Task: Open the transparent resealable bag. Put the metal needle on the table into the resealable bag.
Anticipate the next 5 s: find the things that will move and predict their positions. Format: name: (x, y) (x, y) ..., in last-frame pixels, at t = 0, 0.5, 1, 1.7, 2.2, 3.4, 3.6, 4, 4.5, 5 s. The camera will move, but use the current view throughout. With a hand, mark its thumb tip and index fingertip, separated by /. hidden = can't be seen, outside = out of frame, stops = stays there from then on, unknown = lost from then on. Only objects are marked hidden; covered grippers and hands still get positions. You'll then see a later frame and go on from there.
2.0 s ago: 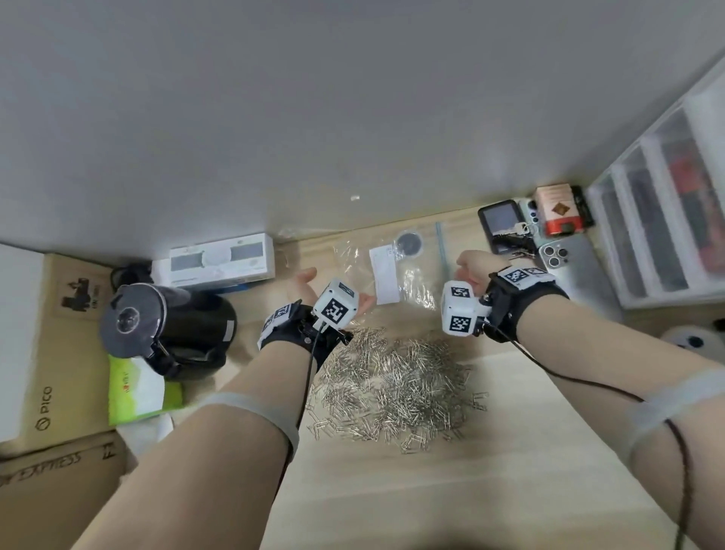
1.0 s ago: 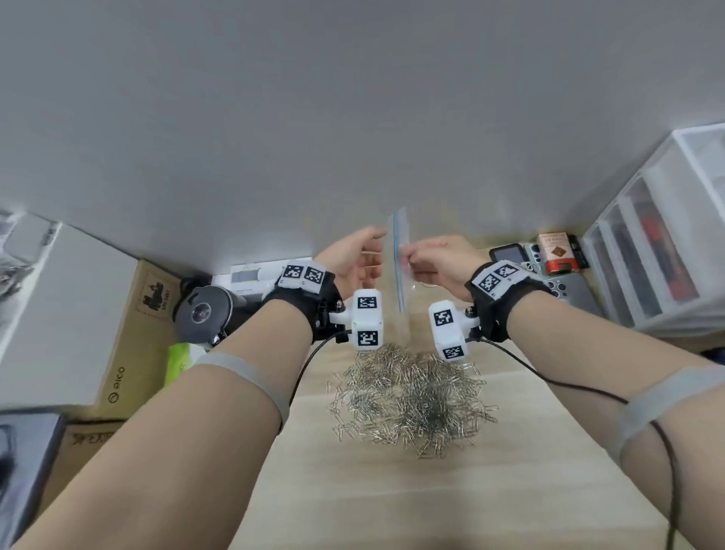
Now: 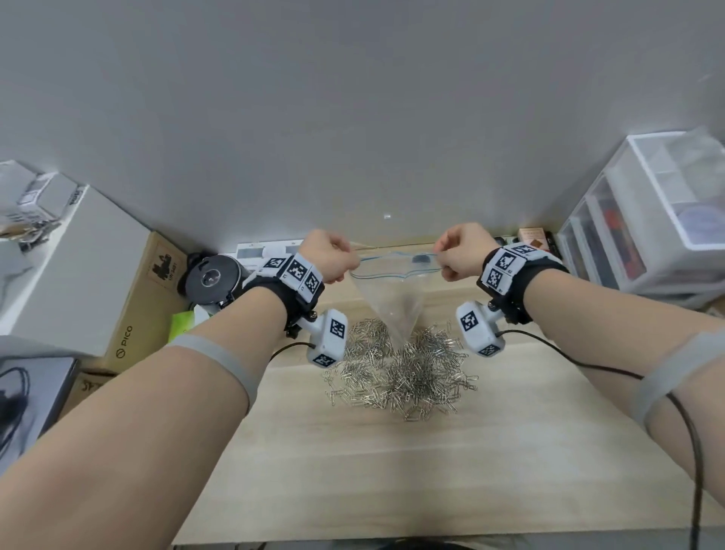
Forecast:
transparent resealable bag with blue zip: (395, 291) (365, 300) (347, 313) (343, 335) (344, 356) (358, 369) (350, 375) (343, 374) (306, 381) (312, 381)
pile of small metal needles: (401, 371) (401, 371) (401, 371) (387, 363) (382, 360) (382, 352) (384, 348) (384, 348) (371, 354) (378, 351)
left hand: (351, 264)/(354, 261) (352, 268)/(367, 248) (335, 265)/(360, 267) (322, 296)/(329, 305) (324, 316)/(337, 317) (344, 335)/(339, 337) (343, 338)/(341, 340) (326, 348)/(321, 351) (284, 359)/(283, 362) (287, 360)/(287, 360)
right hand: (444, 258)/(436, 254) (407, 288)/(389, 283) (387, 313)/(371, 311) (426, 414)/(429, 338) (387, 397)/(398, 335) (370, 357)/(364, 336) (363, 366)/(347, 357) (372, 337)/(366, 328) (372, 399)/(356, 336) (360, 406)/(345, 345)

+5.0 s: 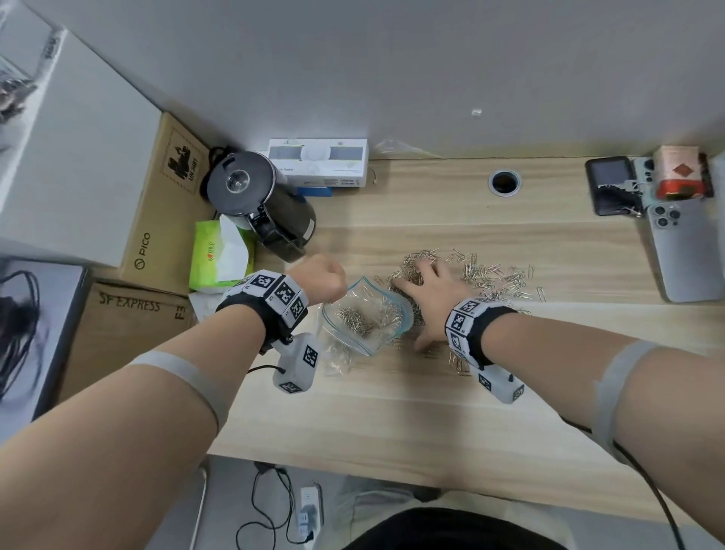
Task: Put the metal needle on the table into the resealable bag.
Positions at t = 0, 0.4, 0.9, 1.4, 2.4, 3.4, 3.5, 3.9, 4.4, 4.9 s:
transparent resealable bag with blue zip: (360, 322) (372, 324) (393, 320) (381, 325) (298, 330) (333, 319) (336, 317) (337, 319) (350, 320) (351, 305)
pile of small metal needles: (447, 297) (457, 299) (466, 321) (477, 286) (439, 289) (456, 298) (454, 299) (459, 297) (460, 294) (450, 326)
left hand: (330, 294)/(331, 295) (351, 294)/(347, 296) (378, 288)/(373, 293) (378, 287)/(370, 294) (257, 308)/(258, 312) (309, 287)/(310, 288) (316, 286)/(317, 287) (320, 289)/(320, 291) (342, 288)/(344, 295) (337, 274)/(340, 281)
right hand: (411, 353)/(397, 281) (433, 314)/(405, 295) (450, 296)/(444, 292) (387, 320)/(372, 313) (368, 338)/(358, 308) (398, 321)/(384, 314) (398, 331)/(377, 319) (395, 339)/(390, 331) (423, 340)/(423, 342) (405, 301)/(396, 284)

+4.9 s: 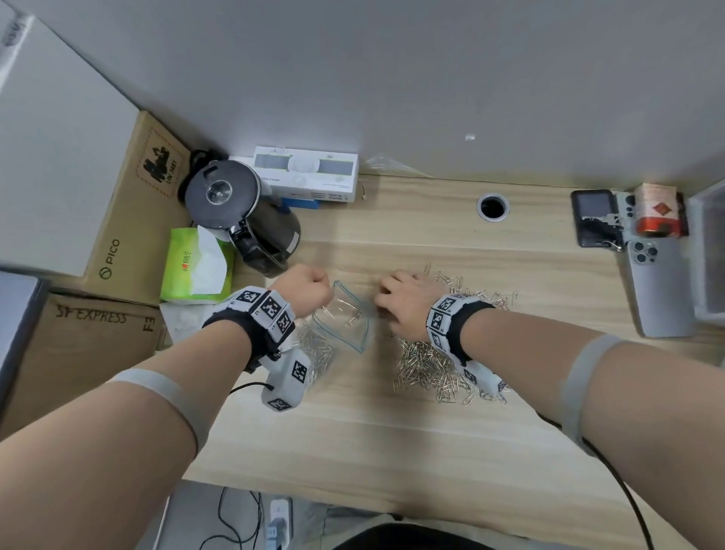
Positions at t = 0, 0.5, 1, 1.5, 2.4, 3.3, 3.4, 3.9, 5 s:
transparent resealable bag with blue zip: (334, 327) (383, 336) (390, 339) (385, 344) (389, 348) (357, 338) (352, 338) (345, 334) (345, 338)
pile of small metal needles: (434, 352) (455, 351) (447, 353) (438, 353) (453, 365) (435, 357) (433, 354) (429, 358) (458, 337)
left hand: (321, 294)/(323, 302) (380, 304)/(385, 305) (384, 301)/(375, 307) (393, 319)/(370, 313) (391, 323)/(376, 324) (335, 313)/(330, 322) (332, 312)/(321, 324) (315, 305)/(313, 310) (313, 316)/(314, 319)
right hand: (390, 324)/(381, 304) (442, 362)/(430, 342) (465, 400)/(454, 313) (436, 396)/(441, 313) (449, 341)/(443, 329) (442, 299)/(446, 270) (432, 299)/(439, 265) (418, 331)/(403, 308) (414, 400)/(388, 377)

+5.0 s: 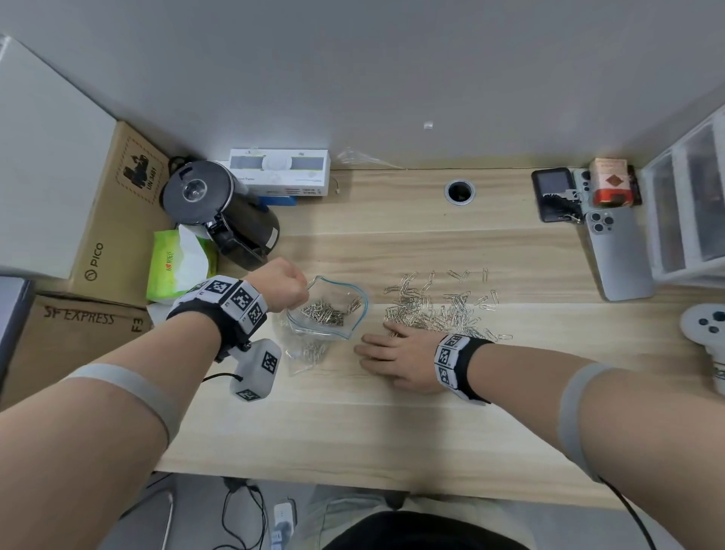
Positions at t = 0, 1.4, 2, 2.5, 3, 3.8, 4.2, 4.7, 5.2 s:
transparent resealable bag with blue zip: (321, 319) (350, 315) (354, 313) (348, 314) (351, 314) (337, 319) (319, 318) (330, 315) (335, 313)
pile of small metal needles: (433, 315) (434, 306) (436, 306) (419, 304) (420, 305) (444, 291) (414, 309) (432, 313) (444, 297)
left hand: (289, 301)/(289, 302) (336, 297)/(333, 292) (348, 292)/(337, 284) (348, 296)/(326, 292) (352, 297)/(332, 299) (339, 300)/(314, 299) (293, 291)/(277, 301) (311, 291)/(295, 294) (322, 288)/(308, 293)
right hand: (395, 378)/(370, 359) (456, 355)/(440, 359) (453, 349)/(463, 273) (411, 338)/(424, 281) (434, 314)/(425, 305) (371, 306)/(357, 302) (392, 332)/(382, 286) (396, 326)/(389, 313) (409, 345)/(407, 343)

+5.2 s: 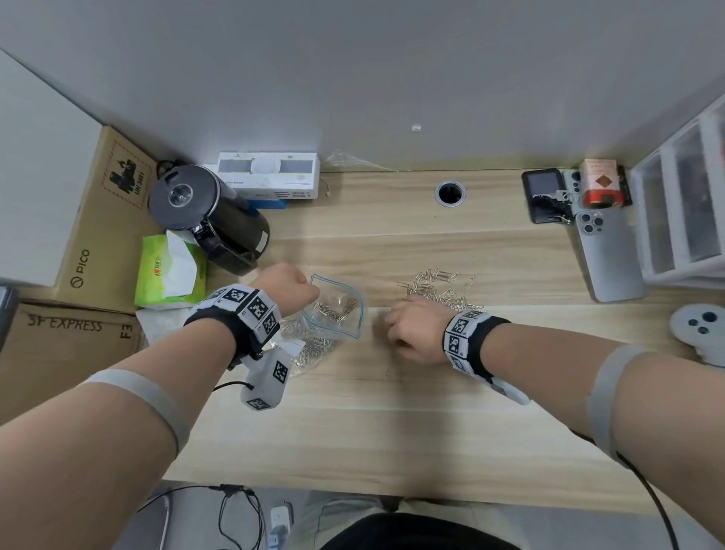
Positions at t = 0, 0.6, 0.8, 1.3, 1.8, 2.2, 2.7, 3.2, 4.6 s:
transparent resealable bag with blue zip: (324, 318) (329, 315) (330, 313) (338, 311) (342, 313) (341, 320) (341, 322) (336, 325) (306, 312)
pile of small metal needles: (434, 299) (432, 322) (429, 323) (435, 323) (427, 322) (415, 324) (420, 336) (437, 314) (415, 317)
left hand: (311, 292)/(296, 297) (320, 288)/(306, 293) (322, 288)/(308, 293) (332, 286)/(316, 286) (337, 291)/(322, 289) (341, 307)/(324, 306) (339, 310)/(322, 314) (334, 315)/(315, 323) (277, 281)/(268, 296)
right hand: (399, 348)/(398, 346) (413, 315)/(409, 308) (406, 300)/(405, 275) (438, 292)/(443, 270) (425, 340)/(425, 290) (419, 354)/(403, 309) (429, 330)/(419, 326) (350, 316)/(349, 302) (354, 356)/(340, 334)

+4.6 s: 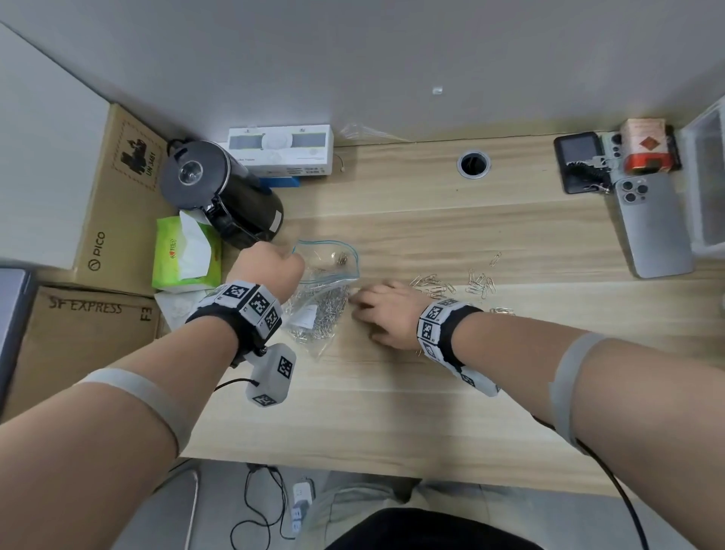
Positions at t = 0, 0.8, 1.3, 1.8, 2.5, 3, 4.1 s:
transparent resealable bag with blue zip: (322, 293) (340, 280) (341, 282) (348, 283) (354, 287) (358, 298) (341, 294)
pile of small metal needles: (436, 297) (443, 308) (448, 320) (453, 322) (464, 329) (493, 336) (493, 336)
left hand: (292, 261)/(283, 276) (328, 262)/(314, 280) (327, 268)/(315, 280) (337, 269)/(324, 282) (353, 270)/(335, 283) (351, 292)/(332, 295) (322, 274)/(305, 284)
right hand: (372, 337)/(357, 315) (436, 333)/(429, 334) (440, 344)/(413, 309) (469, 366)/(424, 310) (466, 320)/(455, 322) (382, 279)/(382, 270) (407, 314)/(391, 322)

